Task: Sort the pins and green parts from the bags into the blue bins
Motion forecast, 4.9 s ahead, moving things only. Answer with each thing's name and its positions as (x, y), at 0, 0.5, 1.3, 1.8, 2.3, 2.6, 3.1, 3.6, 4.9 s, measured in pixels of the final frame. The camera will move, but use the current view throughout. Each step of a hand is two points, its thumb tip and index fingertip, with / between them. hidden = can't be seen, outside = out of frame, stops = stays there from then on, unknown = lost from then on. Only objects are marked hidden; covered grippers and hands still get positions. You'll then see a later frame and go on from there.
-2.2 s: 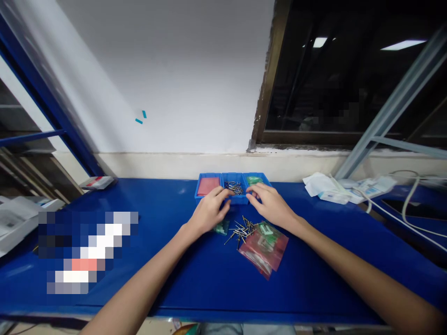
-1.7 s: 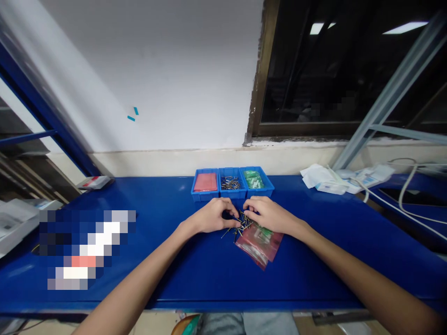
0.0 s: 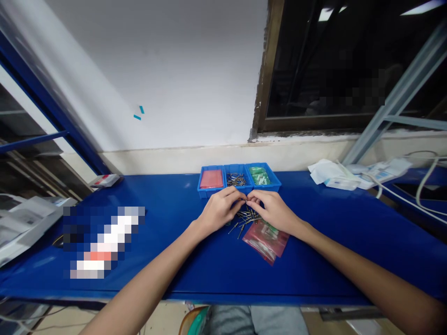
small clear bag of green parts: (271, 230) (271, 230) (271, 230) (271, 230) (271, 230) (271, 230) (271, 230) (267, 215) (247, 196)
thin metal pin: (247, 200) (246, 200) (244, 196) (245, 196) (244, 198) (242, 175) hidden hidden hidden
left hand: (244, 202)/(247, 201) (244, 204)/(246, 202) (240, 202)/(251, 192) (239, 199)/(243, 196) (244, 197)/(246, 197) (226, 184)/(231, 178) (249, 214)/(247, 209) (240, 205)/(242, 204) (241, 198)/(241, 200)
right hand: (248, 200)/(248, 205) (246, 200)/(250, 208) (247, 201)/(248, 209) (249, 201)/(247, 207) (246, 201)/(245, 205) (246, 176)/(244, 179) (266, 214)/(260, 207) (268, 218)/(263, 211) (247, 199)/(246, 199)

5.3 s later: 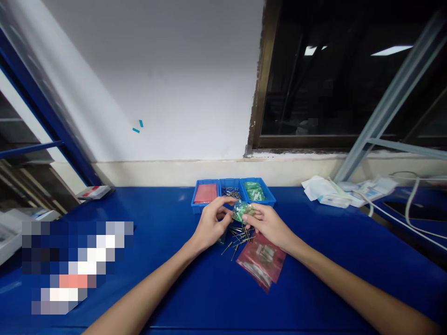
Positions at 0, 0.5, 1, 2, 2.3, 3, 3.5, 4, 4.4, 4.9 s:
small clear bag of green parts: (242, 211) (242, 213) (242, 212) (255, 191) stops
left hand: (232, 213)/(238, 204) (234, 217)/(243, 213) (238, 214)/(239, 207) (249, 183)/(250, 182) (249, 185)/(251, 182) (229, 216)/(232, 209) (232, 224)/(235, 221) (238, 227)/(238, 226) (234, 220)/(236, 221) (238, 220)/(236, 222)
right hand: (241, 217)/(243, 216) (240, 220)/(243, 203) (243, 216)/(245, 220) (253, 183)/(252, 181) (254, 183)/(251, 182) (247, 226)/(245, 225) (245, 226)/(240, 224) (242, 216)/(243, 215) (242, 218)/(240, 223) (239, 222)/(238, 228)

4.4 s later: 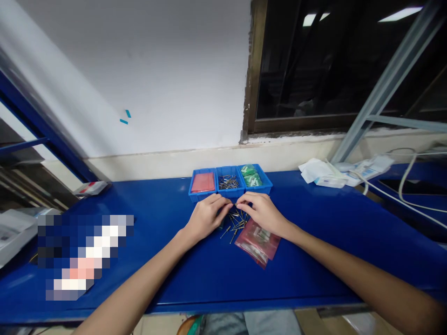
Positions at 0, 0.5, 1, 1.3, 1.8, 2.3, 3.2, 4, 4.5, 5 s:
left hand: (231, 206)/(233, 206) (235, 206)/(233, 207) (234, 204)/(234, 202) (235, 208)/(237, 202) (235, 206)/(233, 207) (218, 193)/(220, 190) (229, 213)/(232, 216) (232, 209)/(235, 205) (230, 205)/(232, 199) (232, 208)/(236, 204)
right hand: (239, 204)/(237, 208) (236, 208)/(235, 213) (236, 207)/(237, 216) (237, 204)/(237, 213) (236, 209)/(235, 213) (231, 182)/(231, 178) (238, 215)/(236, 214) (238, 207)/(239, 213) stops

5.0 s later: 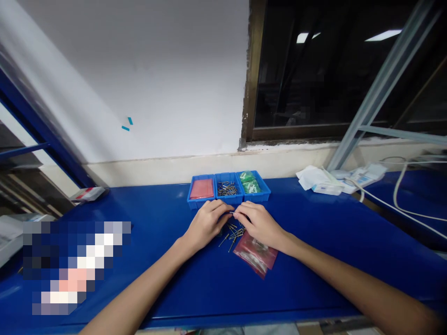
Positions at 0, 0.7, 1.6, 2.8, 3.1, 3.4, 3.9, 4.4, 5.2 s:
thin metal pin: (233, 213) (233, 211) (228, 186) hidden hidden hidden hidden hidden hidden
thin metal pin: hidden hidden hidden (245, 217) (235, 212) stops
left hand: (231, 215)/(235, 212) (230, 210)/(232, 208) (218, 198)/(220, 190) (231, 218)/(234, 215) (231, 216)/(232, 217) (229, 213)/(232, 213) (227, 216)/(237, 209) (228, 213)/(233, 209) (229, 214)/(235, 212)
right hand: (236, 213)/(236, 220) (235, 211)/(236, 220) (232, 187)/(232, 190) (248, 211)/(246, 213) (238, 212)/(238, 212) (236, 213)/(236, 217) (234, 213)/(238, 221) (233, 221)/(230, 210) (235, 210)/(235, 216)

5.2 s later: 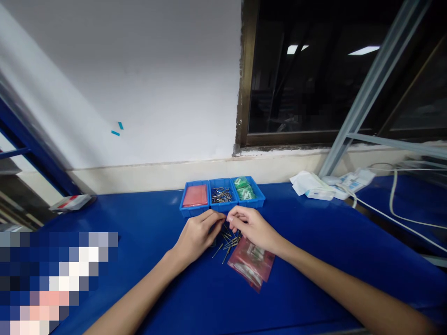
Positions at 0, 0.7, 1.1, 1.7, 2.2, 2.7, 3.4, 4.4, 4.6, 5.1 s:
left hand: (222, 223)/(228, 220) (212, 207)/(212, 198) (221, 224)/(225, 214) (227, 233)/(231, 228) (224, 232)/(227, 233) (222, 232)/(231, 222) (220, 221)/(223, 219) (226, 226)/(229, 224) (225, 225)/(228, 225) (225, 222)/(226, 223)
right hand: (228, 218)/(229, 224) (228, 195)/(228, 194) (237, 227)/(235, 226) (235, 229)/(234, 231) (235, 228)/(235, 232) (233, 230)/(233, 233) (230, 230)/(231, 230) (234, 223)/(233, 228) (230, 224)/(230, 229) (227, 223)/(228, 229)

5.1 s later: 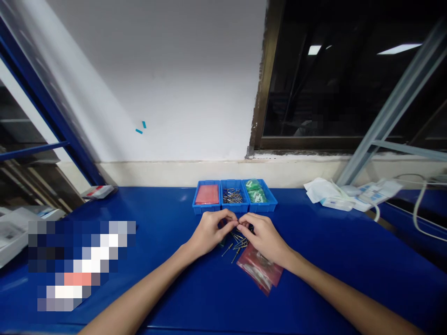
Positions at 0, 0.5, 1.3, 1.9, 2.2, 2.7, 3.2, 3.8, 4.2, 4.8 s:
thin metal pin: (237, 222) (237, 223) (238, 221) (238, 217) (239, 219) (245, 204) hidden hidden hidden hidden
left hand: (237, 222)/(237, 223) (235, 227)/(237, 224) (233, 221)/(237, 211) (234, 220)/(237, 219) (238, 219)/(238, 214) (224, 211)/(227, 204) (229, 221)/(235, 221) stops
right hand: (238, 224)/(239, 229) (241, 225)/(240, 230) (241, 223)/(240, 228) (242, 217)/(238, 212) (241, 219)/(238, 222) (248, 204)/(246, 209) (245, 226)/(244, 230) (249, 227)/(242, 230) (247, 227)/(245, 231) (250, 226)/(247, 233)

